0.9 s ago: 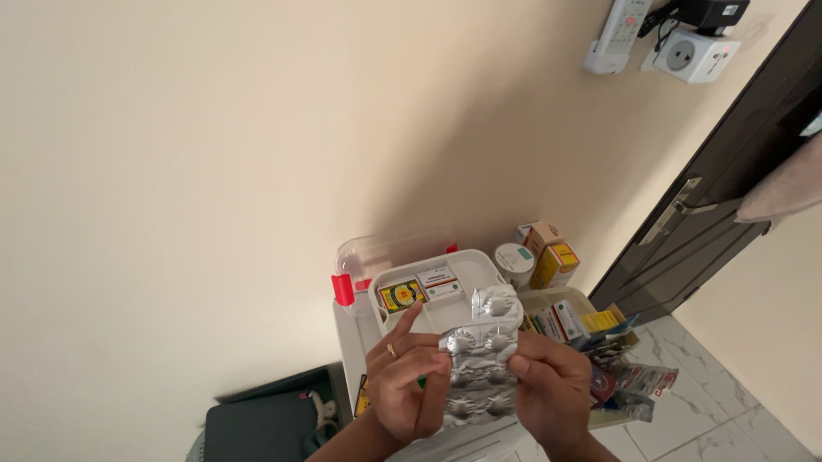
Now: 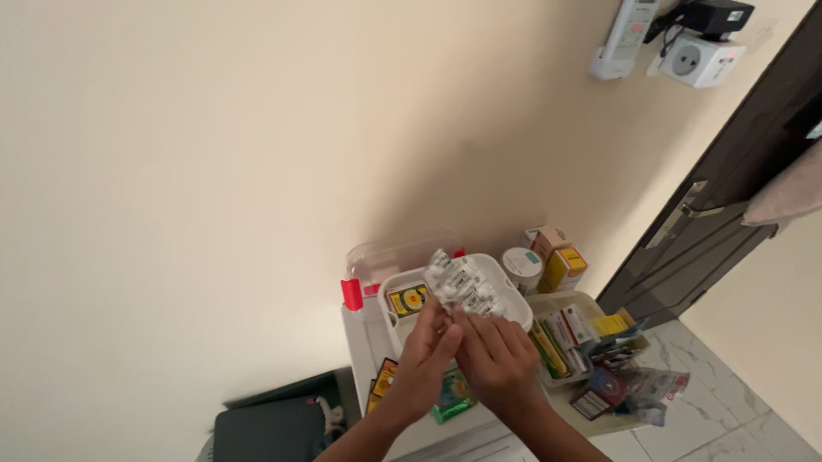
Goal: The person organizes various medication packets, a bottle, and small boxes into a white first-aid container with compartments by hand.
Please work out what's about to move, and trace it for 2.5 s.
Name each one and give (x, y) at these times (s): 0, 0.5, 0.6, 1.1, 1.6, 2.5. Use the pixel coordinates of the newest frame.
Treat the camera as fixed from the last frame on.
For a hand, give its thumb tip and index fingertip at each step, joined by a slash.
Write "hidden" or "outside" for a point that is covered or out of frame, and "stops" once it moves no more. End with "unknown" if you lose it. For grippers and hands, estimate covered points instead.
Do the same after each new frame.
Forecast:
silver foil pill strip: (462, 289) (426, 286) (427, 291) (441, 295) (445, 295) (424, 284)
left hand: (453, 326)/(455, 291) (423, 318)/(408, 269) (421, 316)/(400, 264) (426, 300)/(431, 286) (437, 293)/(440, 288) (403, 265)/(392, 245)
right hand: (455, 330)/(460, 311) (436, 328)/(427, 290) (432, 326)/(428, 286) (437, 300)/(444, 282) (456, 279)/(456, 278) (426, 265)/(427, 263)

